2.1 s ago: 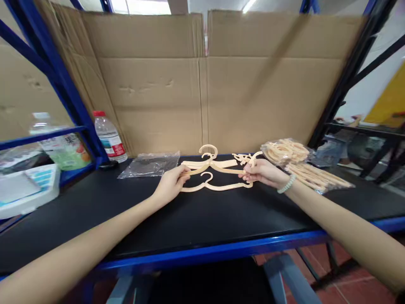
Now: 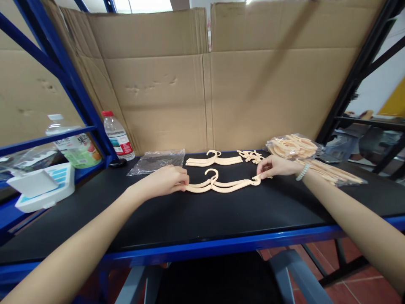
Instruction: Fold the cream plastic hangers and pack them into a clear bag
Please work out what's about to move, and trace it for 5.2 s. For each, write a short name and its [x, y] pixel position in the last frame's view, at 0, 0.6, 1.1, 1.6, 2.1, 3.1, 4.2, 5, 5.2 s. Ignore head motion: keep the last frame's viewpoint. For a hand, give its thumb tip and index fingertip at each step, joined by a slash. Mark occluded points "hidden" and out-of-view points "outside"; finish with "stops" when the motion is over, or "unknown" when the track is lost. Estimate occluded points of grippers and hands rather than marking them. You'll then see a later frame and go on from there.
left hand: [188, 186]/[184, 190] [190, 186]/[186, 190] [189, 181]/[189, 184] [189, 181]/[190, 182] [189, 184]/[195, 178] [187, 182]/[193, 178] [188, 180]/[190, 180] stops
right hand: [259, 179]/[260, 178] [259, 179]/[260, 178] [259, 178]/[262, 176] [260, 175]/[260, 174] [242, 183]/[239, 179] [248, 165]/[246, 169] [258, 153]/[257, 157] stops

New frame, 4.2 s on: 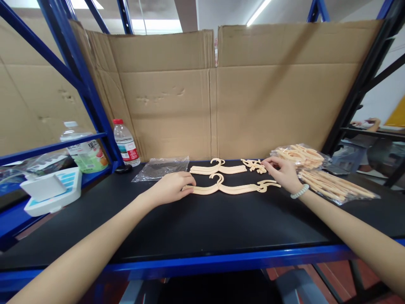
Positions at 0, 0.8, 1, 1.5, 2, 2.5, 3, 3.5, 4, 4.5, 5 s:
cream plastic hanger: [218, 171] [218, 171] [218, 171] [218, 171] [218, 171] [218, 171] [218, 171] [218, 170] [215, 161] [210, 164] [214, 166]
left hand: [193, 189]/[194, 189] [193, 188]/[193, 190] [193, 188]/[192, 190] [191, 186]/[191, 188] [192, 186]/[192, 189] [190, 186]/[192, 187] [192, 183]/[197, 177] [197, 174]/[201, 172] [195, 169]/[195, 171] [191, 179]/[190, 180] [194, 184]/[194, 184]
right hand: [264, 162]/[263, 167] [263, 163]/[262, 169] [263, 164]/[262, 168] [263, 164]/[262, 168] [269, 160]/[266, 163] [266, 163]/[264, 167] [258, 167]/[255, 167] [241, 173]/[240, 173] [248, 157]/[249, 160] [258, 166]/[259, 165] [261, 161]/[259, 162]

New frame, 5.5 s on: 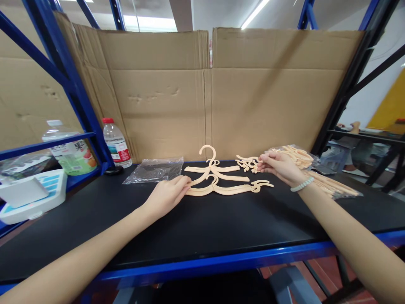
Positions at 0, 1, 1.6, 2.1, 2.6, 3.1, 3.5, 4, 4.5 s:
cream plastic hanger: [210, 169] [214, 174] [213, 174] [214, 175] [213, 173] [208, 166] [209, 166] [212, 190] [213, 192]
small cream hanger end piece: [260, 163] [254, 159] [253, 166] [252, 168] [254, 164] [255, 159] [257, 161] [259, 184] [258, 190]
left hand: [188, 187]/[188, 187] [189, 188]/[192, 186] [188, 188]/[191, 186] [188, 188]/[191, 187] [187, 187]/[191, 187] [188, 185]/[192, 181] [185, 184]/[188, 182] [183, 194]/[184, 198] [188, 196]/[189, 199]
right hand: [258, 157]/[260, 162] [249, 174]/[250, 169] [249, 177]/[251, 176] [245, 178]/[251, 178] [243, 178]/[249, 176] [248, 166]/[247, 170] [254, 162]/[251, 163] [260, 179]/[257, 179] [259, 190]/[259, 188]

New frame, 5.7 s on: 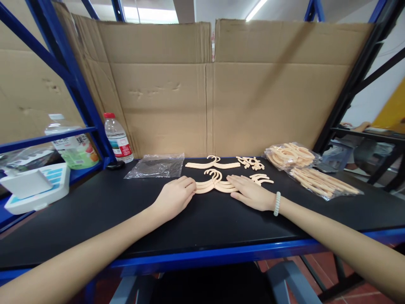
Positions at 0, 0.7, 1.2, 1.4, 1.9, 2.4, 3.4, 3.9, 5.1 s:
left hand: [194, 190]/[194, 193] [196, 193]/[197, 187] [194, 193]/[197, 188] [194, 193]/[196, 188] [194, 192]/[192, 195] [191, 192]/[189, 192] [190, 192]/[188, 192] [190, 191]/[187, 193] [187, 187]/[186, 188]
right hand: [230, 194]/[225, 180] [230, 192]/[227, 176] [229, 193]/[225, 176] [231, 193]/[227, 175] [234, 195]/[233, 201] [235, 190]/[235, 196] stops

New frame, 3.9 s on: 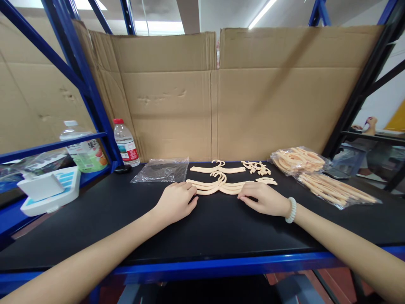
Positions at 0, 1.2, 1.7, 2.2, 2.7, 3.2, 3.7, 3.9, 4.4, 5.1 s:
cream plastic hanger: [218, 169] [218, 169] [218, 169] [218, 169] [218, 169] [218, 169] [218, 165] [221, 156] [216, 168] [219, 168]
left hand: [195, 196]/[192, 198] [192, 192]/[191, 193] [192, 194]/[192, 193] [193, 194]/[193, 194] [190, 190]/[190, 191] [201, 172]/[201, 168] [207, 170]/[207, 166] [207, 163]/[207, 160] [197, 183]/[202, 183] [199, 184]/[203, 184]
right hand: [242, 197]/[240, 203] [242, 197]/[240, 204] [242, 197]/[240, 203] [242, 196]/[240, 202] [246, 190]/[244, 195] [239, 169]/[236, 169] [234, 169]/[237, 168] [238, 165]/[240, 166] [266, 166]/[264, 167] [265, 170]/[267, 170]

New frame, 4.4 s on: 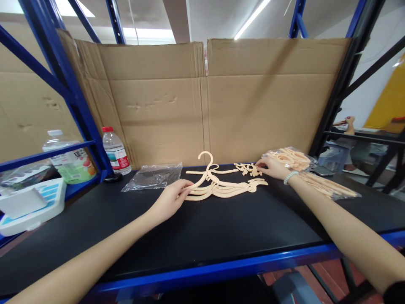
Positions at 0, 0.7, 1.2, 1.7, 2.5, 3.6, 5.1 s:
cream plastic hanger: [208, 173] [211, 173] [212, 173] [212, 172] [210, 173] [206, 176] [200, 169]
small cream hanger end piece: hidden hidden [265, 170] [262, 160] [244, 173] [244, 168] [251, 166]
left hand: [191, 188]/[195, 188] [193, 190]/[196, 190] [193, 190]/[197, 190] [193, 190]/[196, 189] [191, 189]/[195, 189] [189, 190]/[190, 191] [187, 185]/[186, 188]
right hand: [258, 169]/[256, 169] [258, 172]/[260, 171] [259, 172]/[260, 171] [258, 166]/[260, 168] [247, 169]/[245, 162] [240, 177]/[243, 181] [251, 165]/[246, 164]

